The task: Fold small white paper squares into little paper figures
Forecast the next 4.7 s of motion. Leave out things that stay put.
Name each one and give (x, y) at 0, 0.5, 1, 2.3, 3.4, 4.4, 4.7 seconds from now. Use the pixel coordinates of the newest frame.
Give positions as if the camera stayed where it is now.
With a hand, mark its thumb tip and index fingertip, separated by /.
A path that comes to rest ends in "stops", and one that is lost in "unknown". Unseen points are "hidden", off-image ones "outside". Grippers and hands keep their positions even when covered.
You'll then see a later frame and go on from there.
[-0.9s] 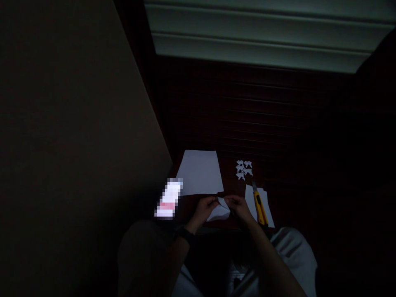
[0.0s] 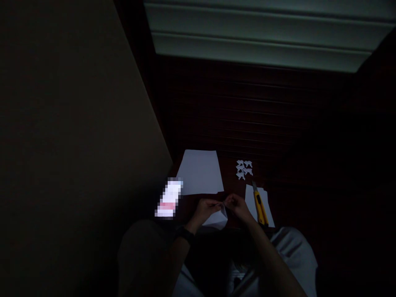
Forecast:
partly folded white paper square: (217, 216) (217, 213) (217, 213) (218, 211) stops
left hand: (221, 206)/(222, 203) (218, 204)/(220, 199) (220, 205)/(222, 201) (218, 203)/(219, 196) stops

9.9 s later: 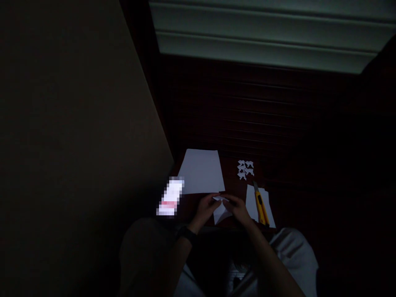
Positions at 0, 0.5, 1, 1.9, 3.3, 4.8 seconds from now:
left hand: (220, 201)/(220, 194) (221, 203)/(221, 198) (220, 201)/(219, 197) (222, 203)/(222, 196) (223, 205)/(222, 203) (225, 205)/(224, 206)
right hand: (226, 202)/(223, 196) (227, 203)/(223, 200) (225, 206)/(223, 203) (226, 203)/(228, 201) stops

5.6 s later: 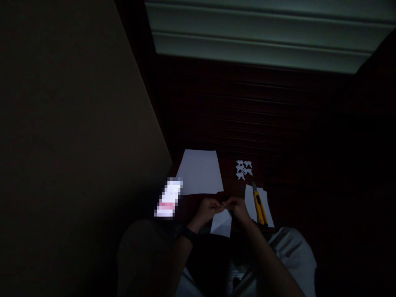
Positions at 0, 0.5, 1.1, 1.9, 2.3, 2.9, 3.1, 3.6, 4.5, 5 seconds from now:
partly folded white paper square: (222, 221) (222, 216) (220, 214) (220, 211) (221, 214) (222, 219) (222, 219) (221, 215) stops
left hand: (224, 208)/(222, 209) (222, 203)/(222, 206) (221, 203)/(220, 208) (219, 201)/(217, 206) (222, 205)/(220, 208) (223, 209)/(219, 212) (224, 208)/(219, 213) (224, 206)/(220, 210) (220, 202)/(220, 209) (220, 201)/(219, 208)

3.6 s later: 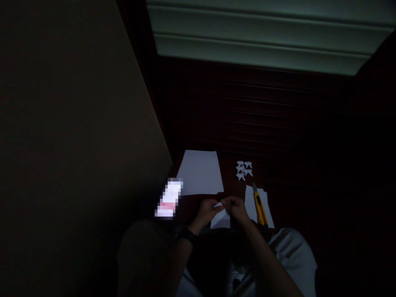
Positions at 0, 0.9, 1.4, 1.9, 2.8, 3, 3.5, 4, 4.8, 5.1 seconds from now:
partly folded white paper square: (221, 216) (220, 214) (220, 213) (219, 211) (217, 211) (216, 205) (221, 202) (219, 197) (219, 201) (220, 200)
left hand: (224, 206)/(220, 211) (220, 203)/(220, 209) (220, 202)/(219, 209) (217, 199)/(218, 205) (216, 199)/(217, 202) (211, 195)/(213, 195) (217, 200)/(219, 197) (218, 203)/(219, 195) (215, 198)/(218, 202) (215, 197)/(218, 197)
right hand: (224, 201)/(223, 203) (225, 201)/(226, 202) (226, 198)/(226, 201) (225, 200)/(223, 204) (223, 204)/(223, 204) (222, 209)/(221, 199) (228, 198)/(229, 191) (228, 198)/(227, 199) (224, 202)/(225, 200) unknown

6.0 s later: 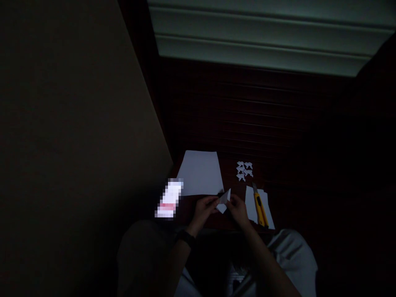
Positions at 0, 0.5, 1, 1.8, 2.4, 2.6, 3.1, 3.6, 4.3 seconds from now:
right hand: (227, 201)/(226, 197) (229, 200)/(229, 192) (226, 204)/(233, 190) (230, 199)/(225, 205) (227, 201)/(225, 205) (225, 202)/(222, 202) (224, 204)/(223, 201) stops

